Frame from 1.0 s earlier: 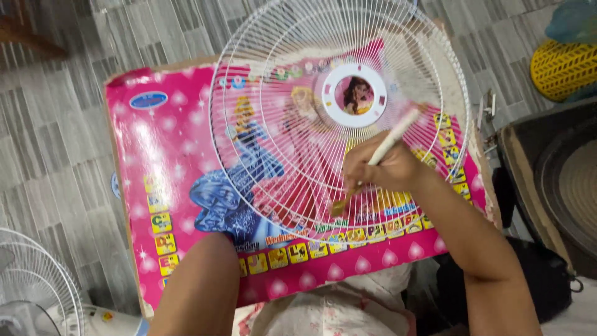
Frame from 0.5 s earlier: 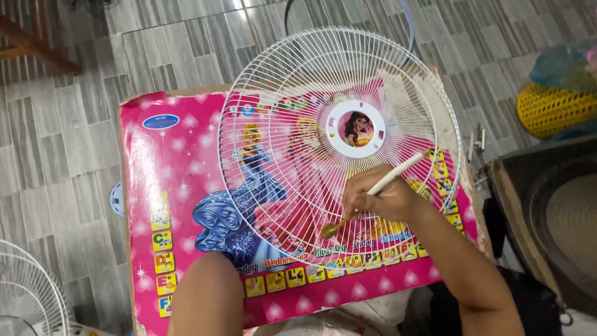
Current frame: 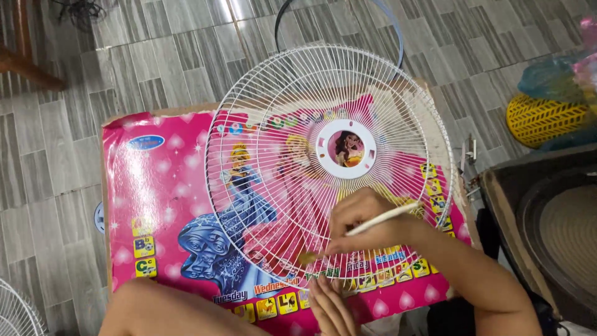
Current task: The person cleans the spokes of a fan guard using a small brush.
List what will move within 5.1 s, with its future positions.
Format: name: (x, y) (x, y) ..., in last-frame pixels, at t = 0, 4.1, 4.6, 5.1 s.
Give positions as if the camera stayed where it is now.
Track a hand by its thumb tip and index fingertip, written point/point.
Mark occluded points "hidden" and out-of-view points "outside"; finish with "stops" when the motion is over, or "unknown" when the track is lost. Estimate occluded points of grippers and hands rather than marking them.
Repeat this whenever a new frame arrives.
small white-handled brush: (360, 230) (376, 250) (383, 239) (375, 240)
left hand: (325, 287)/(328, 277) (335, 309)/(342, 303) unknown
right hand: (329, 256)/(344, 249) (354, 282)/(360, 266) (342, 260)/(371, 260) (340, 260)/(376, 254)

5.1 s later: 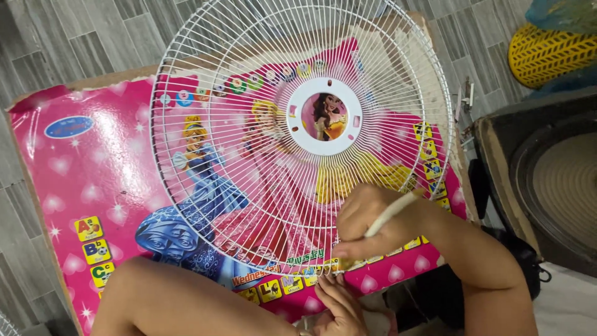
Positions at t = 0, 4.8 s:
small white-handled brush: (375, 229) (395, 189)
right hand: (332, 255)/(376, 245) (366, 193)/(360, 213)

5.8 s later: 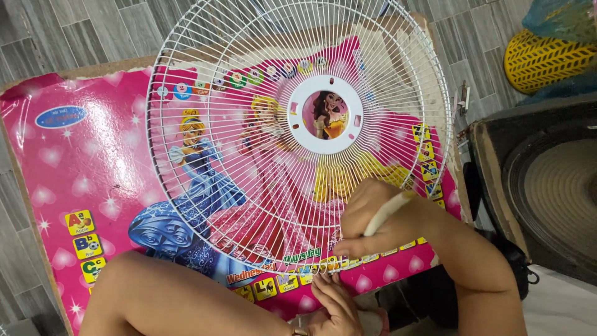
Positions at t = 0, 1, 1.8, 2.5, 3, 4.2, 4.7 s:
small white-handled brush: (373, 227) (367, 233) (419, 203) (393, 222) (397, 225) (400, 219) (404, 206)
right hand: (339, 253)/(376, 240) (327, 253)/(369, 244) (357, 237)/(378, 232) (347, 262)/(377, 242) (354, 260)/(384, 241) (358, 242)/(373, 240) (364, 229)/(371, 234)

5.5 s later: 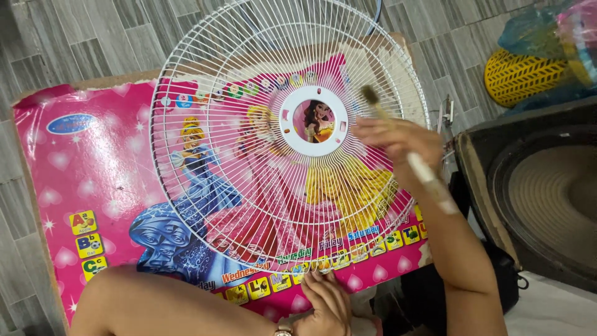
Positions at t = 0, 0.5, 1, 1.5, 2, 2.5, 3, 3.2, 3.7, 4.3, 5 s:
white wire fan guard: (312, 122) (321, 127) (352, 136) (349, 148) (353, 142) (354, 141) (353, 143) (354, 145) (356, 144) (357, 141) (364, 141)
small white-handled brush: (410, 155) (343, 172) (406, 203) (385, 204) (389, 203) (384, 202) (375, 196) (361, 194) (370, 197) (368, 206) (357, 190)
left hand: (327, 274)/(326, 271) (296, 270)/(285, 270) (292, 278)/(269, 269) (311, 280)/(309, 271) (319, 277)/(313, 271) (316, 275)/(319, 269) (307, 279)/(321, 270) (305, 281)/(321, 272) (312, 280)/(322, 273) (310, 280)/(324, 272) (329, 278)/(321, 270)
right hand: (387, 150)/(365, 143) (312, 184)/(331, 168) (392, 199)/(348, 186) (338, 207)/(356, 211) (340, 205)/(363, 217) (337, 214)/(356, 217) (333, 220)/(360, 219) (318, 213)/(339, 211) (327, 218)/(353, 213) (321, 211)/(344, 218) (313, 205)/(316, 205)

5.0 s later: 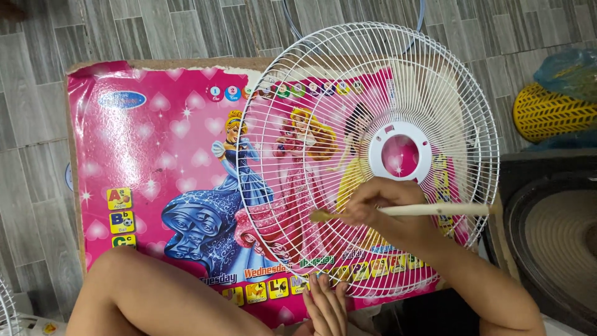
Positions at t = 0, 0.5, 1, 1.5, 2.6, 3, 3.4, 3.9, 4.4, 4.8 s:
small white-handled brush: (399, 211) (403, 241) (385, 257) (374, 262) (378, 247) (380, 241) (391, 233) (446, 211) (411, 213) (378, 236)
left hand: (340, 285)/(335, 277) (334, 285)/(341, 276) (337, 289)/(338, 278) (340, 291)/(341, 279) stops
right hand: (351, 218)/(353, 217) (333, 236)/(354, 249) (330, 263)/(342, 255) (326, 250)/(338, 257) (331, 251)/(352, 252) (334, 231)/(355, 245) (342, 227)/(360, 241) (412, 209)/(423, 204) (375, 227)/(383, 224) (342, 244)/(356, 243)

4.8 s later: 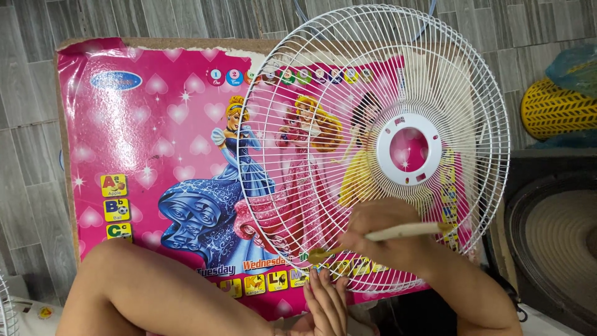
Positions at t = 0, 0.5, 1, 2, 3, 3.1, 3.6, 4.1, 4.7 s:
small white-handled brush: (382, 236) (402, 203) (436, 223) (440, 225) (437, 215) (408, 217) (424, 225) (389, 237) (420, 224)
left hand: (328, 281)/(342, 274) (315, 278)/(342, 271) (334, 278)/(344, 270) (330, 281)/(339, 271) (321, 280)/(344, 271) (328, 279)/(344, 272) (321, 283)/(342, 274) (323, 282)/(342, 274) (318, 278)/(339, 272)
right hand: (344, 241)/(359, 242) (368, 194)/(375, 216) (399, 213)/(404, 218) (398, 215)/(417, 225) (425, 225)/(427, 211) (415, 239)/(399, 216) (395, 223)/(392, 227) (371, 238)/(370, 237) (379, 219)/(398, 223)

